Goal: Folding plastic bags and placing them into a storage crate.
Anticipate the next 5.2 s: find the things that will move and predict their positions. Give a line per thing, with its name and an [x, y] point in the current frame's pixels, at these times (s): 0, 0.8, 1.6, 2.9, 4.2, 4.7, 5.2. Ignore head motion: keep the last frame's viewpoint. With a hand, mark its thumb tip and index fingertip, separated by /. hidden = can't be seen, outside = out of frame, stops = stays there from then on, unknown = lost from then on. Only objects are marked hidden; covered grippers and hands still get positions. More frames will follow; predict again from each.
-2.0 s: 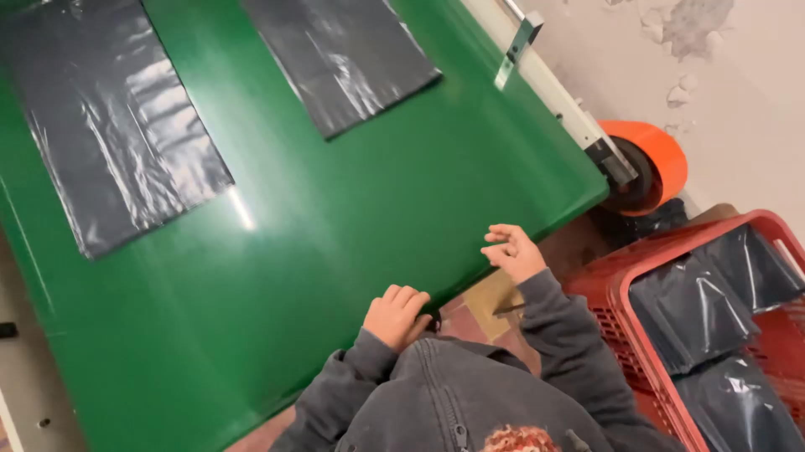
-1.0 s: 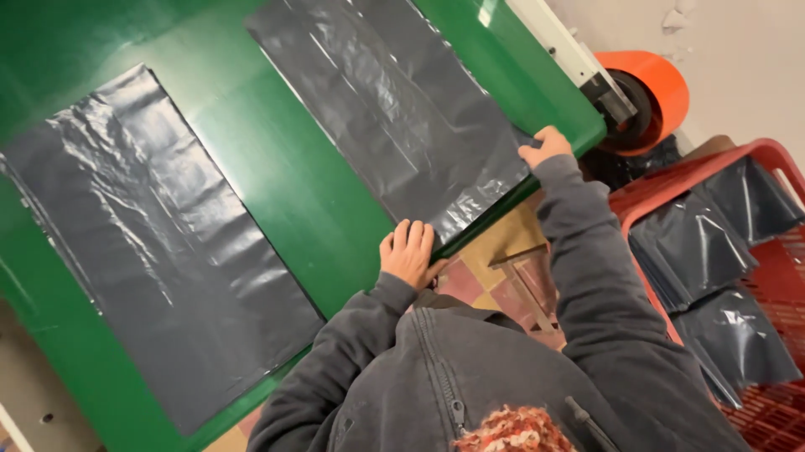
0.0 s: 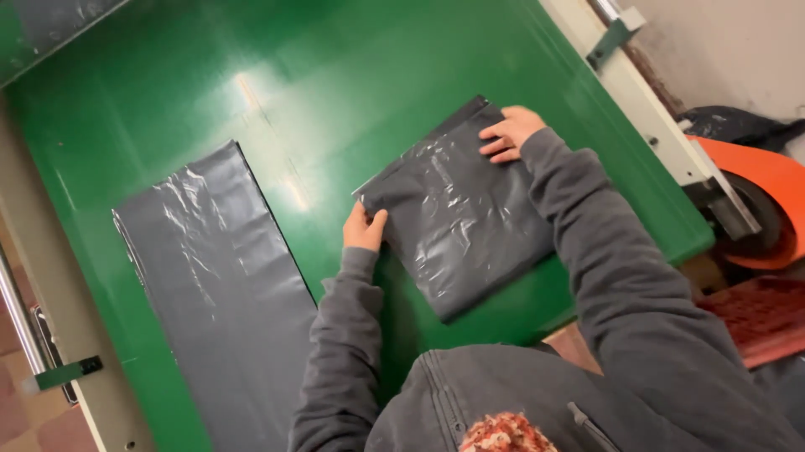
dark gray plastic bag: [459, 211] [470, 218] [488, 213] [521, 218] stops
dark gray plastic bag: [220, 301] [220, 301] [220, 301] [239, 341] [297, 262] [293, 285] [300, 298]
left hand: [384, 211]/[377, 198] [373, 208]/[431, 192] [458, 280]/[451, 278] [348, 449]/[310, 430] [181, 261]/[155, 255] [174, 296]/[225, 271] [264, 370]/[249, 355]
right hand: [496, 119]/[498, 110] [504, 157]/[496, 153] [491, 285]/[469, 250] [351, 401]/[323, 384] [286, 201]/[276, 166] [301, 254]/[284, 246] [343, 317]/[323, 303]

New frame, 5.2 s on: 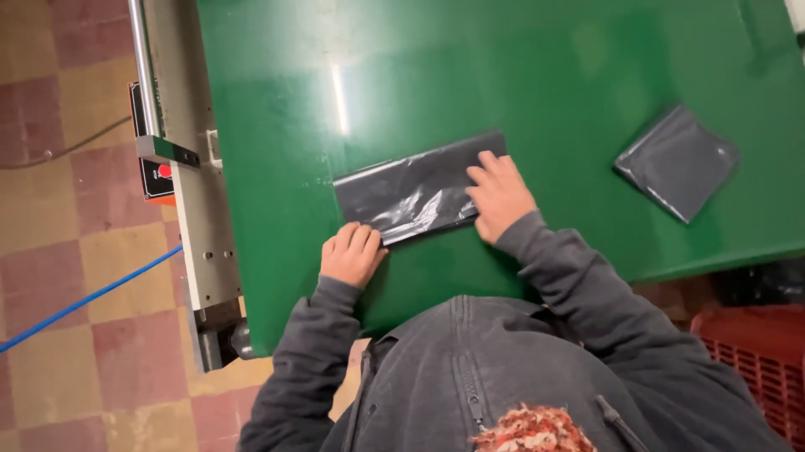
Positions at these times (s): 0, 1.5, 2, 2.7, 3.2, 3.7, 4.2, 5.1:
dark gray plastic bag: [677, 163] [650, 142] [674, 166] outside outside hidden hidden hidden
dark gray plastic bag: [421, 191] [640, 137] [646, 162] outside outside outside outside outside
left hand: [383, 248]/[375, 229] [633, 117]/[609, 109] [644, 159]/[648, 142] outside outside outside [616, 205]/[632, 158] [588, 140]/[598, 124]
right hand: [481, 209]/[468, 188] [691, 128]/[715, 124] [693, 156]/[739, 94] outside outside outside [720, 178]/[738, 161] [765, 83]/[764, 68]

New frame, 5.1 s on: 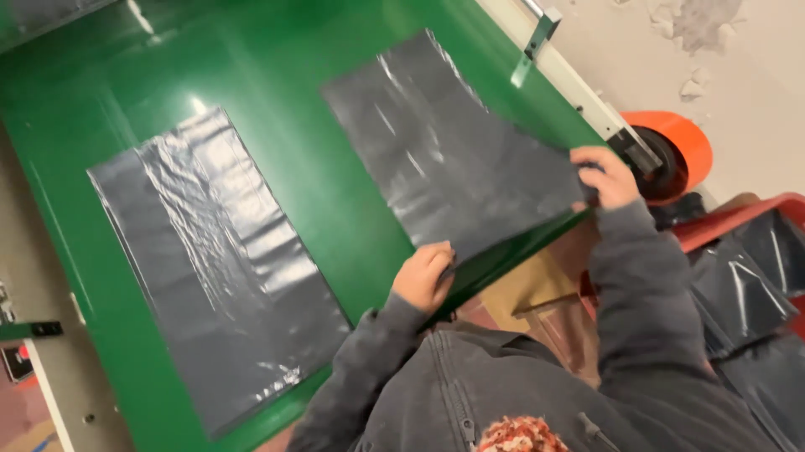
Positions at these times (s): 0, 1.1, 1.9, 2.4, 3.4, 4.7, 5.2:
dark gray plastic bag: [453, 153] [417, 177] [443, 200] [446, 215] [484, 217] [489, 203] [489, 203]
dark gray plastic bag: [216, 266] [216, 266] [216, 266] [216, 266] [216, 266] [279, 315] [268, 287]
left hand: [448, 272]/[451, 257] [414, 185]/[415, 172] [399, 227]/[380, 206] [440, 279]/[420, 240] [440, 232]/[421, 231] [198, 393]/[192, 381] [149, 277]/[142, 276]
right hand: [583, 173]/[578, 157] [428, 112]/[423, 96] [490, 206]/[486, 169] [471, 193]/[478, 148] [528, 222]/[534, 205] [363, 271]/[366, 266] [257, 218]/[241, 193]

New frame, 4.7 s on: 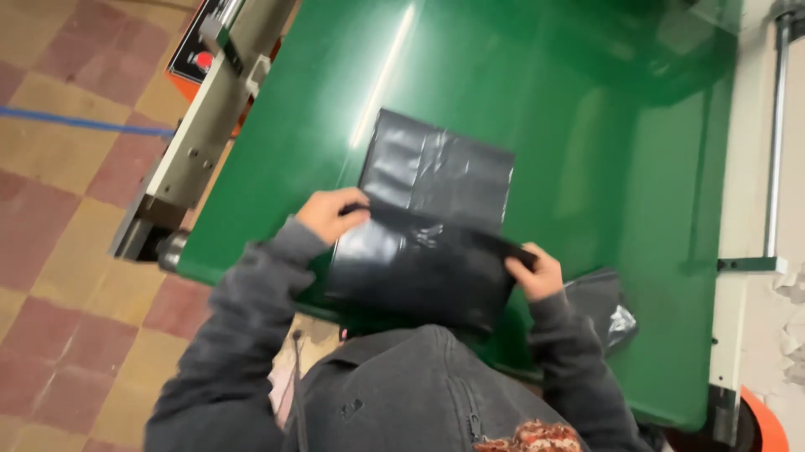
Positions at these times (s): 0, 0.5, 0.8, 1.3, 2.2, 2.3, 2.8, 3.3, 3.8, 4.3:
dark gray plastic bag: [601, 311] [601, 311] [601, 311] [601, 311] [601, 311] [601, 311] [601, 311] [590, 312] [666, 361] outside
dark gray plastic bag: [425, 226] [415, 210] [415, 202] [415, 222] [450, 247] [450, 248] [544, 288] [592, 307] [662, 355] outside
left hand: [367, 217]/[365, 205] [380, 112]/[372, 106] [402, 118]/[383, 87] [329, 149]/[362, 160] [438, 205]/[435, 233] [451, 222]/[436, 222] [561, 275]/[556, 268] [615, 292]/[599, 277] [705, 376]/[718, 370] outside
right hand: [510, 262]/[513, 261] [478, 155]/[491, 131] [469, 154]/[480, 139] [470, 251]/[466, 241] [471, 280]/[466, 269] [478, 274]/[473, 269] [578, 311]/[593, 311] [633, 327]/[648, 333] [704, 386]/[763, 365] outside

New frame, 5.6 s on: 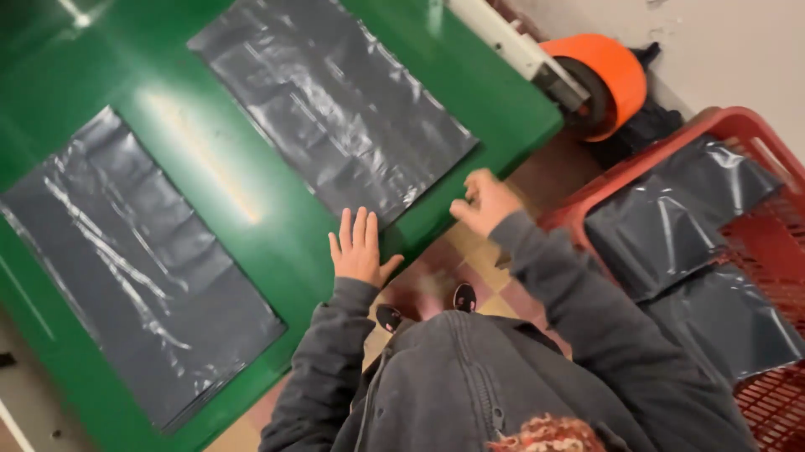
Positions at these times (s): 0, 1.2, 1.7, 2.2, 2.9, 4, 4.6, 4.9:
dark gray plastic bag: [330, 100] [334, 178] [319, 164] [317, 182] [346, 173] [375, 190] [378, 200] [378, 200]
dark gray plastic bag: [138, 266] [138, 266] [138, 266] [138, 266] [138, 266] [138, 266] [138, 266] [110, 341]
left hand: [397, 258]/[374, 213] [259, 207]/[260, 194] [214, 147]/[202, 145] [220, 185]/[276, 167] [319, 243]/[307, 230] [294, 241]/[263, 232] [228, 441]/[185, 433] outside
right hand: [455, 206]/[470, 183] [430, 94]/[407, 119] [320, 85]/[312, 44] [324, 113]/[318, 104] [375, 200]/[357, 179] [404, 202]/[407, 187] [202, 410]/[176, 388] [211, 405]/[196, 409]

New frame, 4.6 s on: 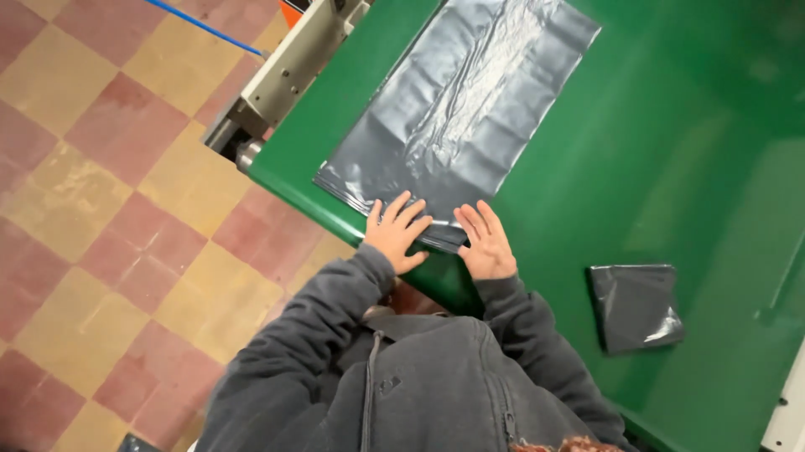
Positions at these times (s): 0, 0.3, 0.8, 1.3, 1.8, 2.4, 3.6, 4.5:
dark gray plastic bag: [635, 308] [635, 308] [635, 308] [635, 308] [635, 308] [635, 308] [635, 308] [679, 380]
dark gray plastic bag: [459, 113] [468, 114] [509, 135] [502, 127] [503, 109] [489, 140] [586, 271] [611, 320]
left hand: [425, 256]/[428, 216] [412, 231]/[421, 213] [470, 67]/[455, 66] outside outside/[520, 45] [449, 124]/[470, 95] [649, 269]/[656, 257] [693, 381]/[718, 378]
right hand: [487, 241]/[478, 201] [468, 237]/[468, 226] [599, 177]/[608, 172] [596, 61]/[619, 45] [599, 63]/[611, 52] [550, 179]/[558, 154] [661, 308]/[676, 312] [710, 402]/[775, 404]

